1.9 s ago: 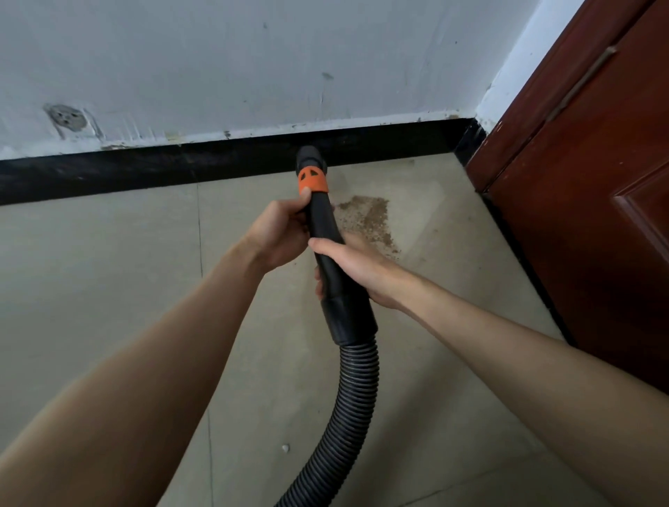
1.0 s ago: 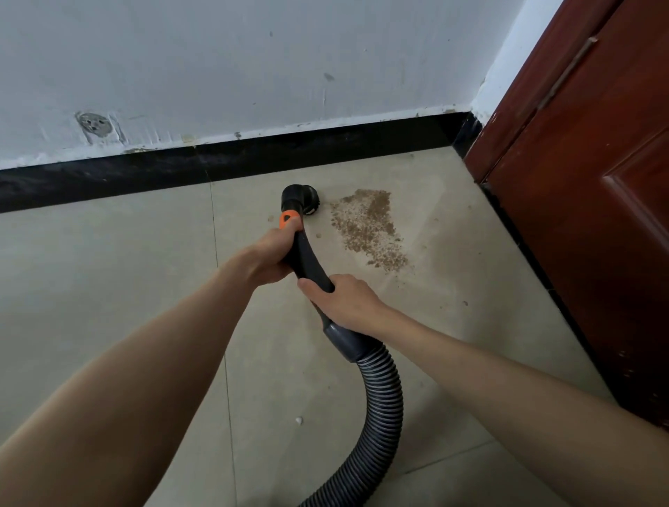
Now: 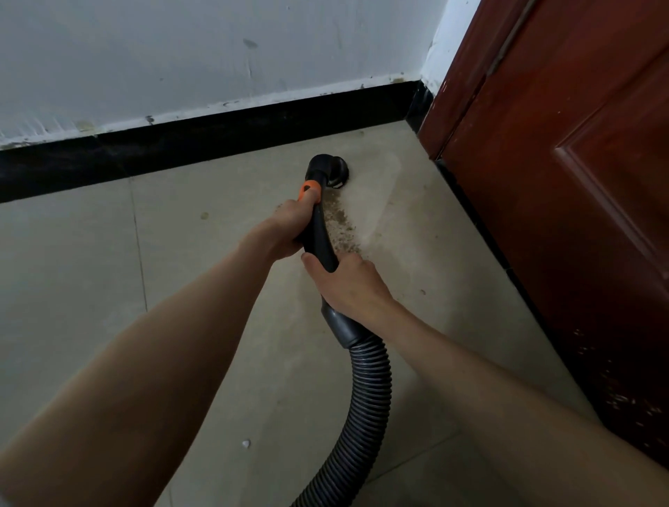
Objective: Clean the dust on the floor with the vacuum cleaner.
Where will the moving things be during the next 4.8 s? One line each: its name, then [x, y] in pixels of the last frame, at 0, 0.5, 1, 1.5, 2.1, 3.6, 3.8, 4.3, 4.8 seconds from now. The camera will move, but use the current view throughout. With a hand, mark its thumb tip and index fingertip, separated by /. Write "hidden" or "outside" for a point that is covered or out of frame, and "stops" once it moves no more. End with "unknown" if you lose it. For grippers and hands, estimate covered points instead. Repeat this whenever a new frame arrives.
black vacuum hose with orange-collared handle and nozzle: [341, 319] [308, 312] [318, 369] [345, 361] [356, 330] [376, 429] [372, 455] outside outside
left hand: [320, 185]/[322, 214] [265, 186]/[268, 209] [245, 244]/[250, 263] [289, 225]/[298, 251] [322, 194]/[323, 221] [422, 269]/[402, 290] [420, 290]/[398, 304] [497, 347]/[466, 351] [551, 378]/[516, 382]
right hand: [302, 251]/[323, 279] [255, 253]/[287, 282] [246, 321]/[285, 341] [290, 302]/[322, 328] [314, 265]/[339, 293] [377, 340]/[374, 373] [378, 370]/[372, 404] [447, 420]/[431, 453] [500, 441]/[473, 476]

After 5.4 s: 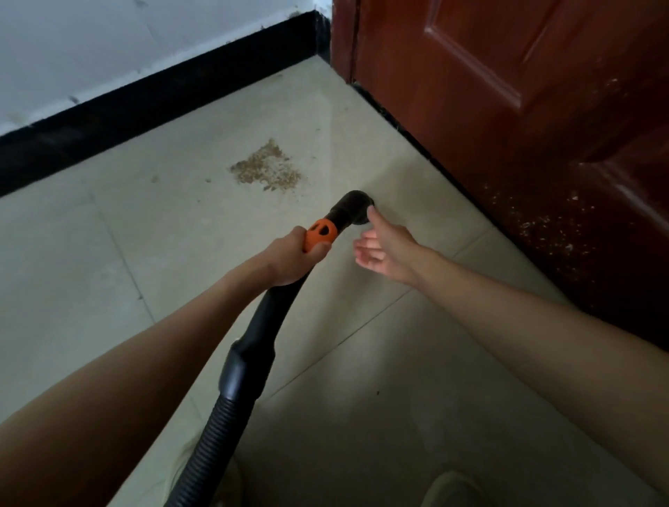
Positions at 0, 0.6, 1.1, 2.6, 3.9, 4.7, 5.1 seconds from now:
black vacuum hose with orange-collared handle and nozzle: [253, 353] [313, 236] [197, 375] [212, 402] [218, 331] [215, 302] [217, 280]
left hand: [328, 244]/[309, 242] [310, 251]/[292, 240] [265, 265]/[249, 257] [288, 285]/[269, 290] [281, 247]/[267, 252] [265, 217]/[249, 223] [256, 193]/[243, 202]
right hand: [366, 209]/[356, 236] [321, 202]/[323, 213] [276, 217]/[276, 228] [295, 236]/[294, 248] [299, 188]/[298, 202] [267, 184]/[281, 196] [254, 166]/[266, 174]

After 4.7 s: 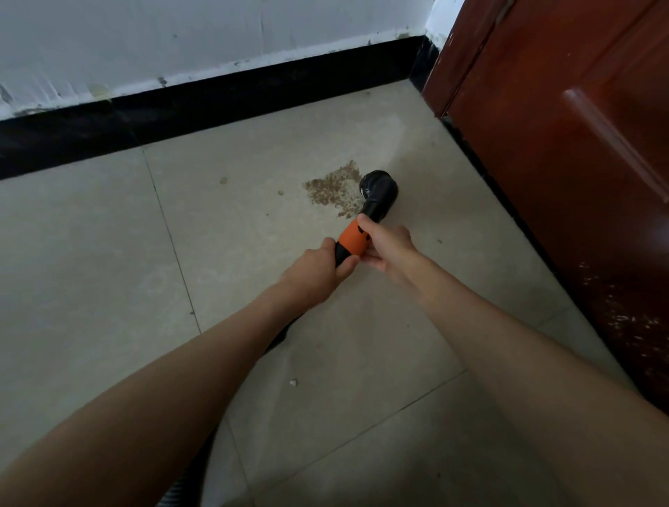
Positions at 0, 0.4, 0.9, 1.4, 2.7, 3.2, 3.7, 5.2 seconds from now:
black vacuum hose with orange-collared handle and nozzle: [278, 337] [280, 309] [270, 279] [301, 255] [332, 305] [334, 308] [248, 379] [269, 366]
left hand: [352, 256]/[332, 257] [345, 225]/[323, 229] [305, 168]/[302, 194] [276, 92]/[301, 135] [321, 174]/[316, 208] [332, 174]/[319, 196] [257, 218]/[250, 231] [303, 228]/[290, 225]
right hand: [357, 218]/[362, 230] [343, 193]/[350, 202] [330, 212]/[323, 221] [282, 204]/[294, 225] [313, 255]/[328, 270] [319, 258]/[333, 273] [220, 325]/[237, 333] [253, 315]/[256, 324]

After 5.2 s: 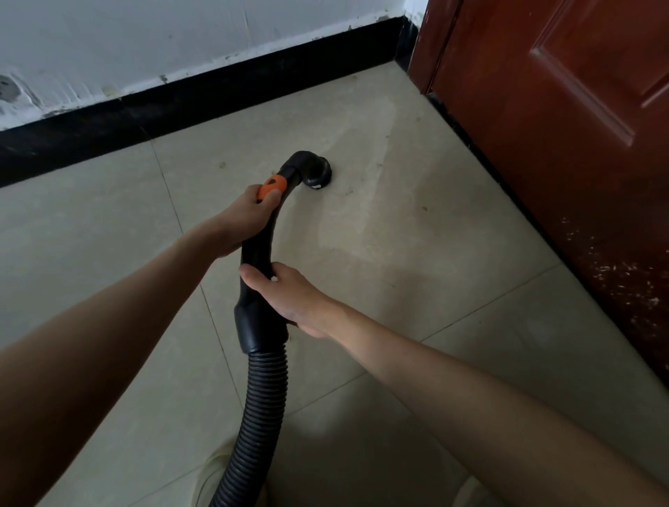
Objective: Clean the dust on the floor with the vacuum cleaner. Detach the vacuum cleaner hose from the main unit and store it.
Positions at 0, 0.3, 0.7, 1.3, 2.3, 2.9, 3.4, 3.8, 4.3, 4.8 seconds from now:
black vacuum hose with orange-collared handle and nozzle: [258, 314] [264, 321] [278, 329] [293, 310] outside outside outside outside outside hidden
left hand: [283, 192]/[276, 194] [286, 195]/[279, 196] [309, 203]/[300, 203] [329, 196]/[319, 187] [232, 401]/[213, 364] [257, 494]/[231, 454] [268, 467]/[245, 434] [236, 391]/[217, 361] [137, 387]/[119, 360] unknown
right hand: [238, 263]/[245, 277] [242, 268]/[250, 282] [262, 273]/[270, 285] [301, 270]/[295, 286] [212, 336]/[236, 337] [229, 412]/[251, 404] [246, 389]/[266, 389] [225, 331]/[241, 338] [162, 330]/[170, 340] unknown

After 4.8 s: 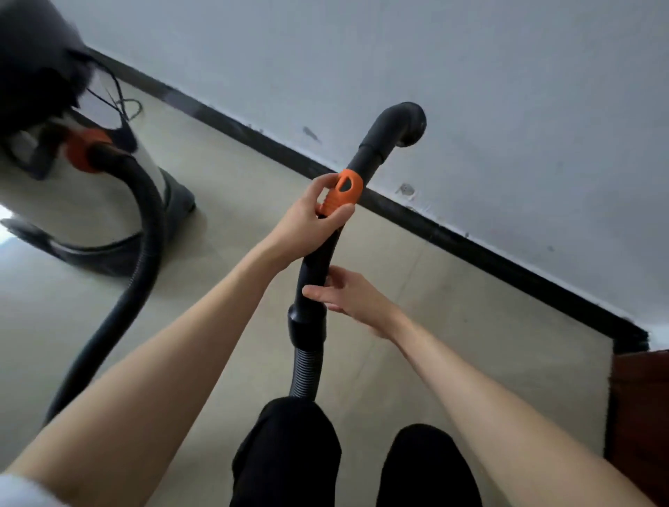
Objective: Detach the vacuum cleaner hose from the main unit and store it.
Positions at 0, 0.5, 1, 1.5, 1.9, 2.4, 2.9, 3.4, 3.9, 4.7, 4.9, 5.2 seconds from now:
black vacuum hose with orange-collared handle and nozzle: [308, 312] hidden hidden hidden outside outside outside outside outside outside outside outside

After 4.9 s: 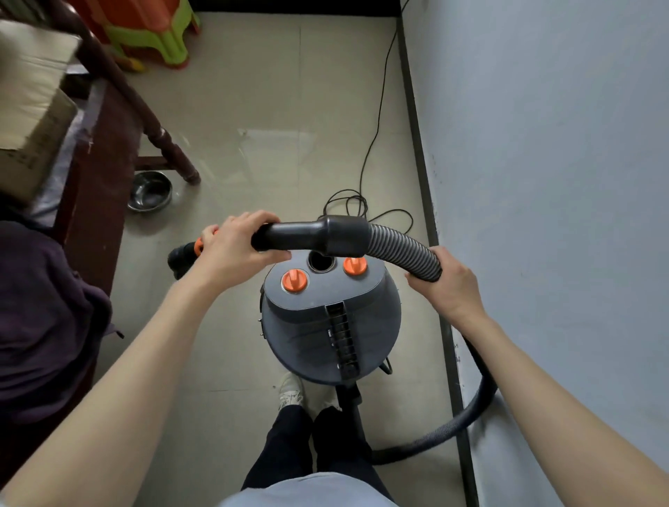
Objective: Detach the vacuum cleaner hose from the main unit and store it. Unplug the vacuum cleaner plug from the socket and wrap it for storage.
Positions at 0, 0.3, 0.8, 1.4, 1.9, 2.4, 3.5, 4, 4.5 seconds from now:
black vacuum hose with orange-collared handle and nozzle: [350, 236] [332, 254] [303, 300] [342, 391] [349, 388] [354, 385] outside hidden hidden
left hand: [290, 247]/[281, 226] [321, 280]/[310, 236] [242, 348]/[232, 321] [314, 415]/[306, 389] [327, 412]/[315, 391] [339, 393]/[324, 388] outside unknown
right hand: [404, 274]/[418, 260] [358, 271]/[370, 246] [372, 321]/[387, 292] [372, 406]/[383, 384] [366, 393]/[378, 376] [366, 389]/[378, 374] [21, 297]/[34, 65] unknown

